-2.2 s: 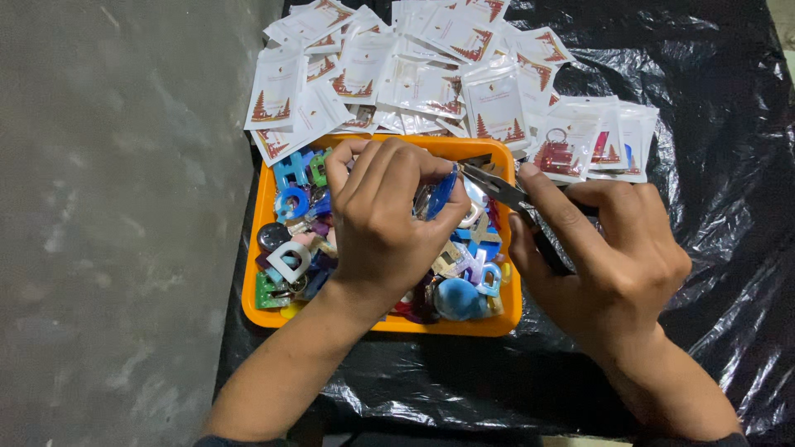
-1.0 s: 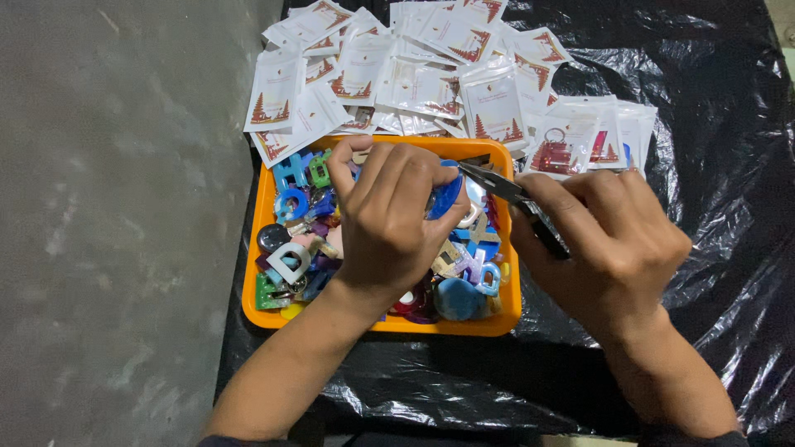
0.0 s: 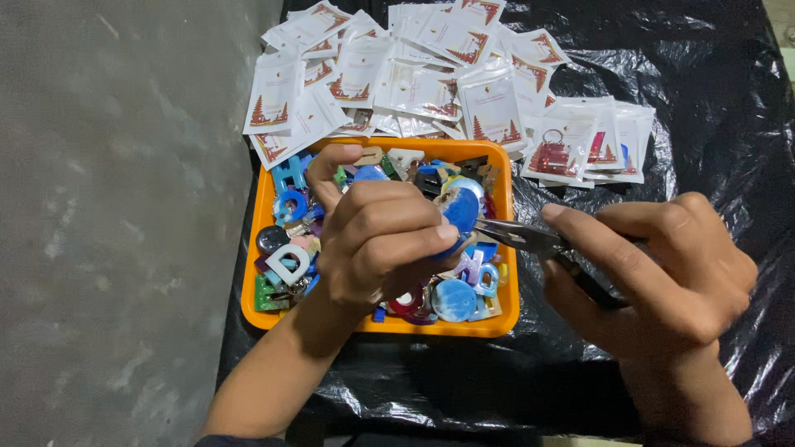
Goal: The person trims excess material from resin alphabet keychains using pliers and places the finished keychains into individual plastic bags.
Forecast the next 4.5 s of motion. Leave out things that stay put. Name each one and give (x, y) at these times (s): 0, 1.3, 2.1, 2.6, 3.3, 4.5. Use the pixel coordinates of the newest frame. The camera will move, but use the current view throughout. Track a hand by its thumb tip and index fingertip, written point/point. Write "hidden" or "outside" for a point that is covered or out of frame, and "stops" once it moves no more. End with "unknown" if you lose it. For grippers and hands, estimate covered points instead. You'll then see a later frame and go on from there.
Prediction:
black-handled needle-nose pliers: (549, 243) (542, 259) (541, 252) (538, 255) (534, 248) (538, 254)
right hand: (554, 231)/(554, 208) (529, 261)/(541, 221) (540, 257)/(541, 223) (531, 268)/(534, 224) (528, 256)/(527, 225) (532, 265)/(538, 219)

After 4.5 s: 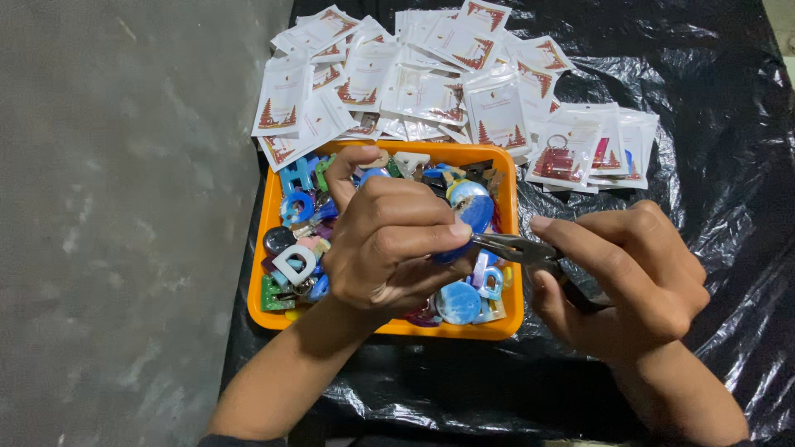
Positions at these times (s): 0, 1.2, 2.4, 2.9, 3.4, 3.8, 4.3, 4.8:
black-handled needle-nose pliers: (544, 256) (536, 228) (522, 208) (509, 204) (506, 200) (530, 179) (545, 258) (546, 267)
round blue and beige resin keychain: (467, 221) (457, 218) (443, 194) (440, 197) (440, 197) (444, 190) (440, 206) (427, 220)
left hand: (472, 257)/(463, 235) (475, 209)/(459, 209) (454, 172)/(445, 182) (447, 177)/(436, 184) (448, 173)/(438, 185) (452, 173)/(442, 178) (435, 217)/(449, 191) (437, 233)/(451, 187)
right hand: (538, 267)/(544, 222) (531, 234)/(536, 203) (517, 210)/(540, 185) (502, 198)/(520, 183) (500, 193)/(512, 188) (524, 195)/(537, 173) (538, 271)/(551, 250) (510, 119)/(537, 73)

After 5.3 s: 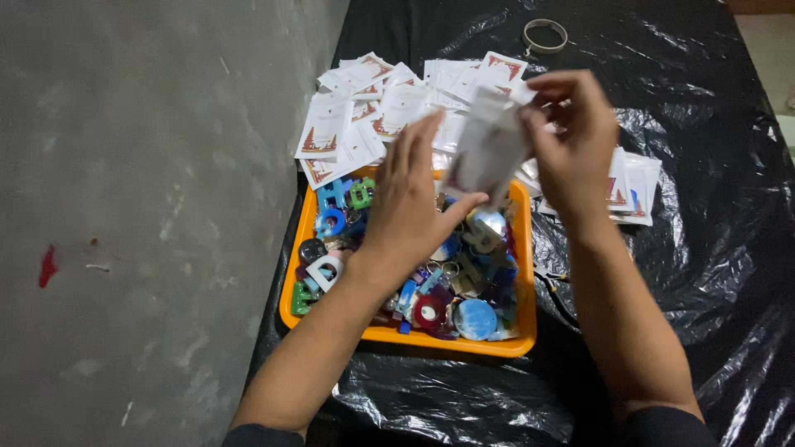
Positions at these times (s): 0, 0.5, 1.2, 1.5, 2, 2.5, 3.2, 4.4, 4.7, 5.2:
round blue and beige resin keychain: (445, 246) (441, 241) (556, 165) (566, 198) (522, 209) (487, 227) hidden (476, 180) (490, 186) (467, 184)
small printed plastic zip bag: (487, 147) (428, 155) (462, 186) (488, 203) (484, 212) (489, 226) (500, 227) (489, 182) stops
left hand: (486, 201)/(436, 111) (453, 175)/(427, 93) (488, 213)/(474, 150) (504, 235)/(485, 178) (502, 249)/(491, 187) (511, 262)/(498, 217) (510, 249)/(502, 228) (481, 171)/(460, 171) (472, 170)/(459, 168) (481, 195)/(467, 168)
right hand: (527, 111)/(530, 89) (445, 254)/(437, 217) (565, 150)/(556, 159) (563, 193)/(552, 182) (547, 208)/(535, 191) (523, 241)/(533, 231) (537, 232)/(491, 247) (523, 210)/(522, 201) (510, 217)/(522, 203) (527, 219)/(503, 173)

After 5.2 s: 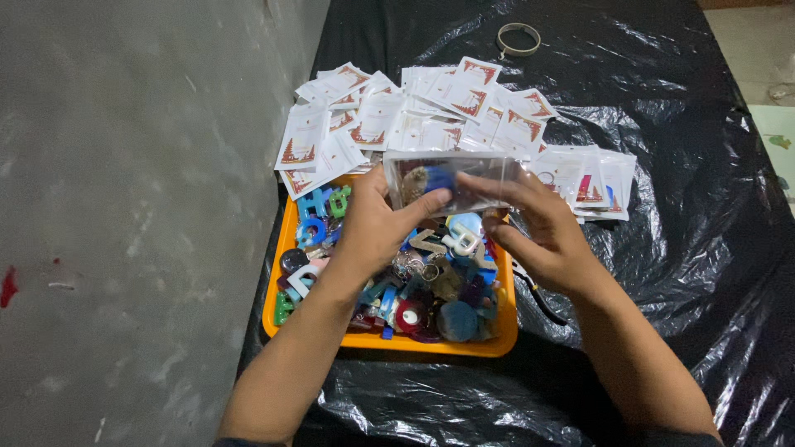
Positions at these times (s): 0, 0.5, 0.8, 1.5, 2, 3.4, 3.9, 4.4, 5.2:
round blue and beige resin keychain: (429, 187) (458, 210) (474, 219) (460, 252) (455, 257) (628, 233) stops
small printed plastic zip bag: (450, 184) (473, 190) (485, 191) (459, 228) (450, 234) (631, 224) stops
gray and blue resin letter keychain: hidden hidden hidden hidden hidden hidden hidden (391, 232) (415, 263)
left hand: (446, 197)/(433, 172) (470, 207)/(451, 195) (490, 222)/(465, 193) (460, 197)/(458, 213) (422, 196)/(438, 223) (457, 262)/(453, 227) (403, 243)/(395, 238) (386, 221)/(378, 203) (420, 266)/(427, 238)
right hand: (491, 219)/(465, 175) (502, 191)/(526, 146) (512, 174)/(506, 164) (471, 194)/(467, 196) (482, 200)/(460, 215) (634, 201)/(666, 162) (457, 249)/(451, 216) (452, 235)/(439, 222) (440, 264)/(430, 250)

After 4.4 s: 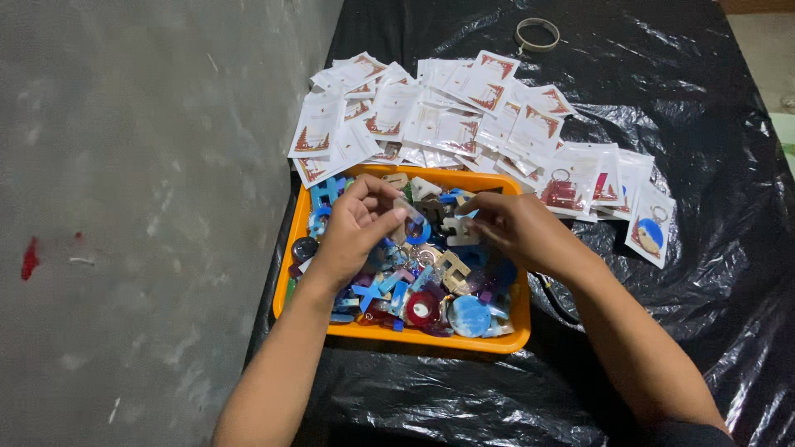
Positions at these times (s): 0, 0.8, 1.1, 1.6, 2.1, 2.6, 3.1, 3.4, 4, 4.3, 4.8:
gray and blue resin letter keychain: (411, 222) (436, 254) (440, 256) (452, 261) (455, 257) (458, 250) (453, 258) (454, 258) (449, 261) (438, 254) (437, 254)
left hand: (407, 211)/(398, 192) (442, 257)/(450, 230) (448, 267)/(453, 239) (447, 257)/(455, 239) (454, 251)/(449, 252) (451, 241)/(446, 242) (454, 244)/(448, 245) (455, 245)/(450, 245) (444, 250)/(446, 245) (431, 236)/(431, 236) (432, 234)/(431, 234)
right hand: (472, 228)/(458, 215) (461, 256)/(450, 242) (467, 243)/(462, 248) (470, 246)/(462, 258) (462, 248)/(458, 252) (463, 245)/(461, 232) (462, 254)/(461, 248) (454, 258)/(461, 255) (453, 258)/(458, 255) (537, 271)/(547, 245) (561, 299)/(578, 288)

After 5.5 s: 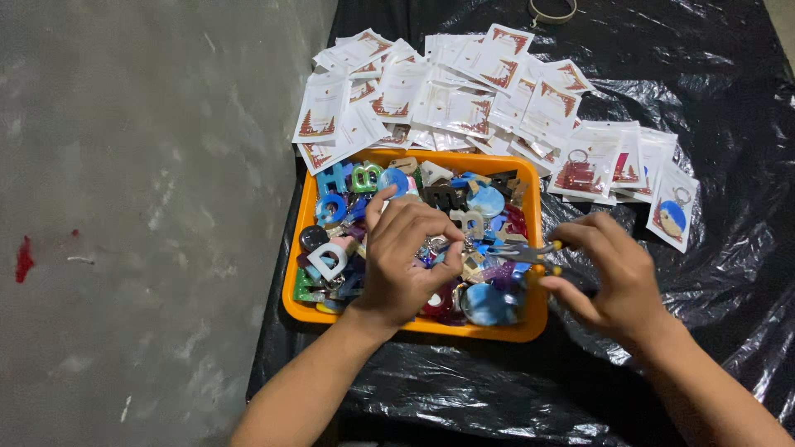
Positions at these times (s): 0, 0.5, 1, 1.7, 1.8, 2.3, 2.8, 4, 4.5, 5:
black-handled needle-nose pliers: (542, 257) (518, 237) (515, 230) (509, 233) (507, 231) (510, 230) (504, 230) (506, 232) (504, 218) (490, 216)
gray and blue resin letter keychain: (457, 255) (462, 259) (460, 263) (462, 267) (461, 268) (464, 273) (465, 276) (466, 277) (462, 269) (448, 255)
left hand: (459, 241)/(456, 241) (461, 246)/(457, 248) (467, 252)/(460, 253) (471, 261)/(467, 255) (470, 263)/(466, 257) (471, 263)/(467, 260) (475, 267)/(469, 264) (475, 274)/(470, 268) (465, 258)/(460, 256) (456, 244)/(450, 243)
right hand: (542, 280)/(556, 236) (526, 270)/(548, 226) (521, 273)/(547, 232) (526, 278)/(550, 240) (527, 277)/(553, 239) (531, 281)/(556, 248) (532, 285)/(555, 249) (533, 290)/(558, 255) (528, 283)/(558, 238) (523, 270)/(553, 238)

